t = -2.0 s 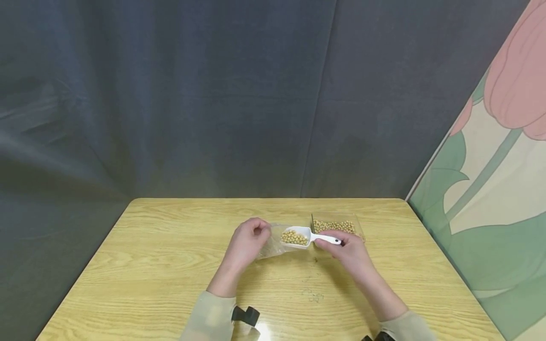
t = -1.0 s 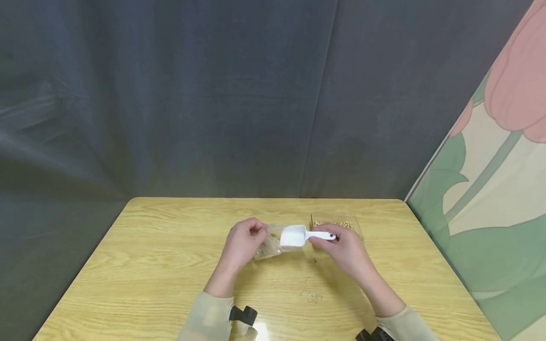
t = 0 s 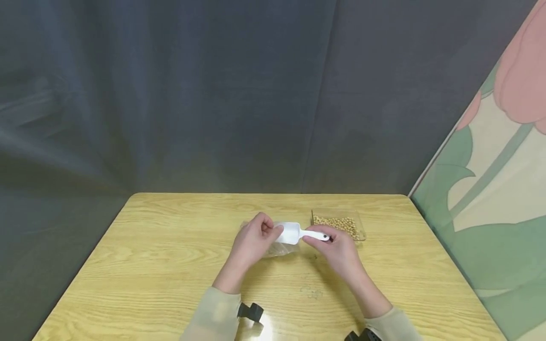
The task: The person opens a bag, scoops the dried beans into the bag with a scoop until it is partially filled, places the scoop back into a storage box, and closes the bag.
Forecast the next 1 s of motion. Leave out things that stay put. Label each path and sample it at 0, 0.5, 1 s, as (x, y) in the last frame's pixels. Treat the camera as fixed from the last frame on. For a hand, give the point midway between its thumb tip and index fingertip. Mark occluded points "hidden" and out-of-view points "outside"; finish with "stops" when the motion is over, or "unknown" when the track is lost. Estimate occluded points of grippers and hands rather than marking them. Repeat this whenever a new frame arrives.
white plastic scoop: (296, 233) (295, 234) (313, 230)
right hand: (310, 236) (311, 235) (332, 232)

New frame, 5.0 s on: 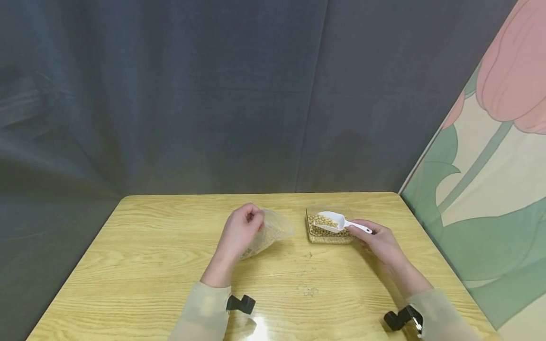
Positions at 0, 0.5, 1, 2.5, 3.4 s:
white plastic scoop: (338, 223) (342, 219) (329, 220) (295, 219) (315, 211)
right hand: (354, 225) (359, 223) (348, 224) (311, 221) (334, 212)

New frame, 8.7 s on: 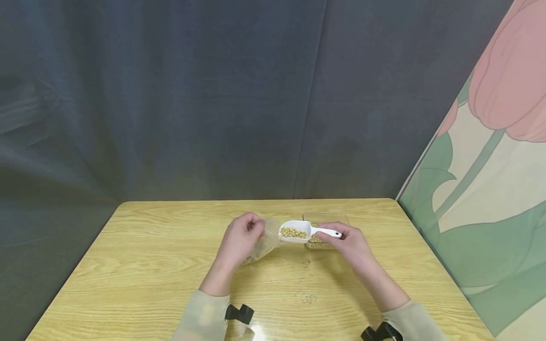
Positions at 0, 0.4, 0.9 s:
right hand: (323, 231) (310, 231) (313, 229)

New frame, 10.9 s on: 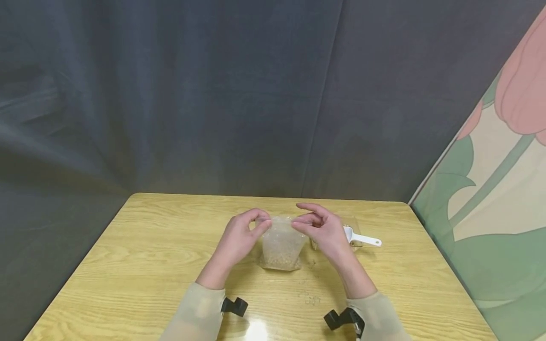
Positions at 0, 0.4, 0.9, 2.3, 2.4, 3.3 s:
left hand: (278, 222) (281, 222) (284, 223) (277, 221) (276, 222) (267, 221)
right hand: (301, 214) (297, 214) (293, 213) (302, 215) (305, 215) (317, 218)

